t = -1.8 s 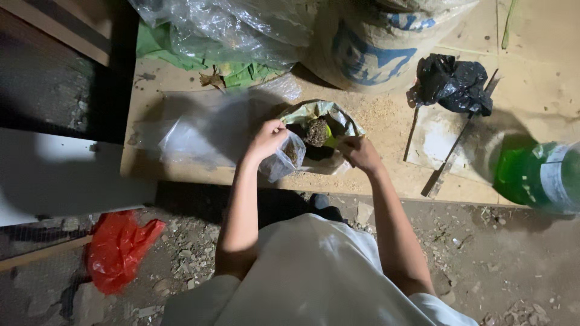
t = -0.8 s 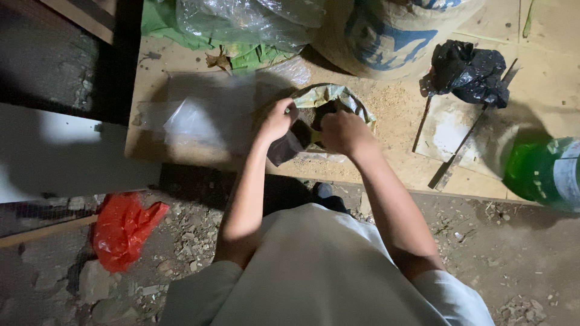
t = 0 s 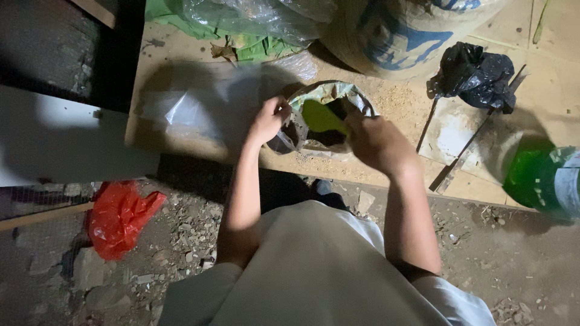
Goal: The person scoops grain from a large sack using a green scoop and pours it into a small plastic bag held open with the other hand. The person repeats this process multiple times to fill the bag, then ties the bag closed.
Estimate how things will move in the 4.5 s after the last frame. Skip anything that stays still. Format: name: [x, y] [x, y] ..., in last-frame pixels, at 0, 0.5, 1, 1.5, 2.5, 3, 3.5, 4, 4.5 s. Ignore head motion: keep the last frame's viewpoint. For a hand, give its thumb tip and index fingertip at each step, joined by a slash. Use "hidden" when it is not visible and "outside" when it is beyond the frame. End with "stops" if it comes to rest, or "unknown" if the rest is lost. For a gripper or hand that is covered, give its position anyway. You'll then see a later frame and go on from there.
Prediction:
green plastic scoop: [323, 119] [306, 100] [313, 92] [339, 116] [304, 121] [317, 124] [341, 114] [324, 118] [308, 118]
left hand: [285, 109]/[286, 106] [295, 113]/[291, 115] [287, 119]/[281, 117] [281, 119]/[277, 117] [286, 127]/[282, 126] [288, 122]/[284, 123] [296, 114]/[292, 115] [293, 103]/[294, 97] [295, 99]/[296, 99]
right hand: [355, 130]/[352, 134] [309, 131]/[310, 130] [319, 121]/[318, 120] [335, 135]/[344, 123] [315, 126]/[317, 125] [331, 135]/[332, 131] [358, 127]/[358, 127] [348, 131]/[348, 123] [325, 117]/[331, 127]

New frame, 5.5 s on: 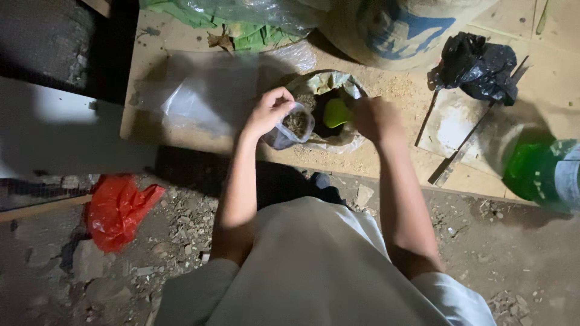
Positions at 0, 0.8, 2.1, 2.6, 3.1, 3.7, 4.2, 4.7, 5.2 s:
green plastic scoop: [338, 113] hidden [322, 114] [298, 114] [299, 118] [329, 115] [314, 122] stops
left hand: [291, 105]/[288, 106] [289, 109]/[287, 108] [291, 101]/[293, 95] [286, 92]/[284, 94] [283, 96]/[283, 100] [284, 101]/[282, 103] [284, 110]/[283, 110] stops
right hand: [357, 112]/[363, 117] [312, 122]/[314, 120] [346, 124]/[342, 116] [318, 131]/[325, 141] [322, 130]/[323, 136] [358, 126]/[355, 124] [318, 131]/[325, 129] [313, 123]/[318, 124] [314, 125]/[313, 123]

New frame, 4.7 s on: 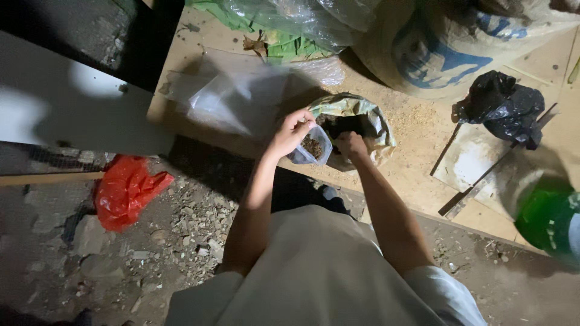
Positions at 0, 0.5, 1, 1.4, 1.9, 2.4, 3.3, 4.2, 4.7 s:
green plastic scoop: [335, 140] [336, 140] [337, 140] [362, 129] [361, 123] [343, 129] [338, 129] [362, 136] [335, 142]
left hand: [313, 125]/[312, 125] [314, 122]/[313, 122] [316, 122]/[314, 123] [326, 116]/[324, 117] [328, 111]/[326, 108] [325, 104]/[322, 104] [321, 108]/[318, 108] [315, 110]/[314, 111] [311, 118]/[309, 118]
right hand: [334, 141]/[337, 143] [335, 143]/[334, 142] [348, 150]/[350, 146] [381, 146]/[377, 141] [387, 145]/[382, 137] [360, 141]/[363, 141] [365, 150]/[362, 149] [381, 144]/[382, 152] [339, 149]/[342, 149]

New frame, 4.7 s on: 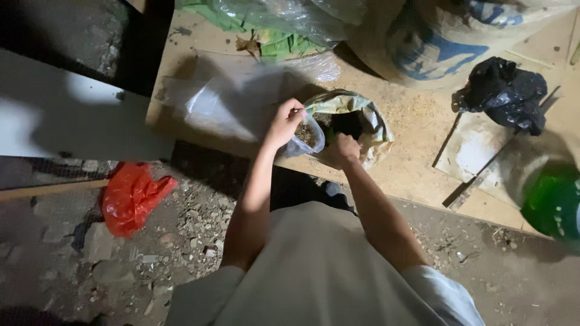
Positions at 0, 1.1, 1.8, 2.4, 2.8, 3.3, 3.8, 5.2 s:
green plastic scoop: [332, 136] [326, 130] [354, 118] [326, 122] [327, 122] [329, 122] [319, 129] [330, 141]
left hand: [304, 112]/[302, 112] [307, 113]/[304, 114] [313, 108]/[311, 107] [307, 98]/[306, 100] [315, 106]/[317, 110] [306, 103]/[307, 106] [306, 103]/[304, 105] [301, 109]/[300, 109]
right hand: [335, 142]/[339, 143] [337, 139]/[338, 136] [383, 133]/[378, 130] [347, 135]/[347, 136] [331, 128]/[332, 133] [346, 130]/[350, 137] [339, 141]/[343, 146] [332, 133]/[336, 131]

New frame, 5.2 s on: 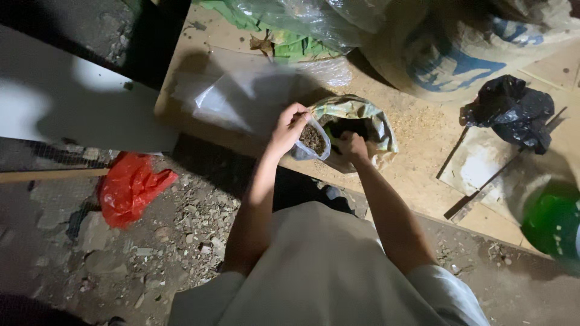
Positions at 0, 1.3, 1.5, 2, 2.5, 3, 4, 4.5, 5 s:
green plastic scoop: [334, 148] [367, 129] [364, 125] [342, 122] [342, 124] [349, 129] [380, 130] hidden hidden
small clear plastic bag of grain: [310, 141] [317, 138] [316, 138] [312, 141] [316, 138] [319, 137] [327, 136] stops
left hand: [310, 116]/[309, 116] [321, 109]/[319, 111] [321, 105]/[319, 106] [320, 97]/[319, 99] [332, 106]/[329, 105] stops
right hand: [337, 140]/[341, 139] [387, 145]/[390, 153] [387, 143]/[387, 149] [357, 139]/[363, 140] [354, 134]/[358, 142] [371, 145]/[375, 150] [405, 150]/[402, 149] [351, 136]/[344, 135] [344, 143]/[345, 142]

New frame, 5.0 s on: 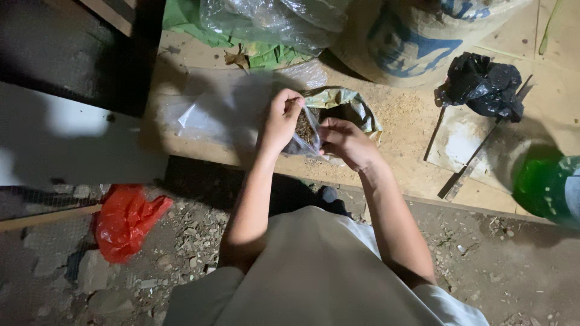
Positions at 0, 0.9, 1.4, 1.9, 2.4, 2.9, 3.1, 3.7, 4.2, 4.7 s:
small clear plastic bag of grain: [304, 132] [311, 141] [312, 149] [310, 153] [339, 157] [364, 131] [362, 128] [345, 121] [334, 129] [331, 129]
left hand: [302, 100]/[303, 101] [301, 126]/[294, 120] [304, 128]/[301, 129] [305, 133]/[305, 138] [346, 132]/[342, 129] [356, 124]/[352, 123] [356, 131]/[353, 130] [340, 144]/[334, 139] [328, 144]/[318, 126] [318, 146]/[318, 137]
right hand: [320, 132]/[321, 132] [340, 115]/[346, 108] [338, 125]/[339, 122] [341, 140]/[337, 137] [357, 128]/[354, 127] [384, 131]/[328, 143] [378, 113]/[330, 114] [335, 123]/[323, 119] [326, 130]/[312, 116] [323, 129]/[312, 130]

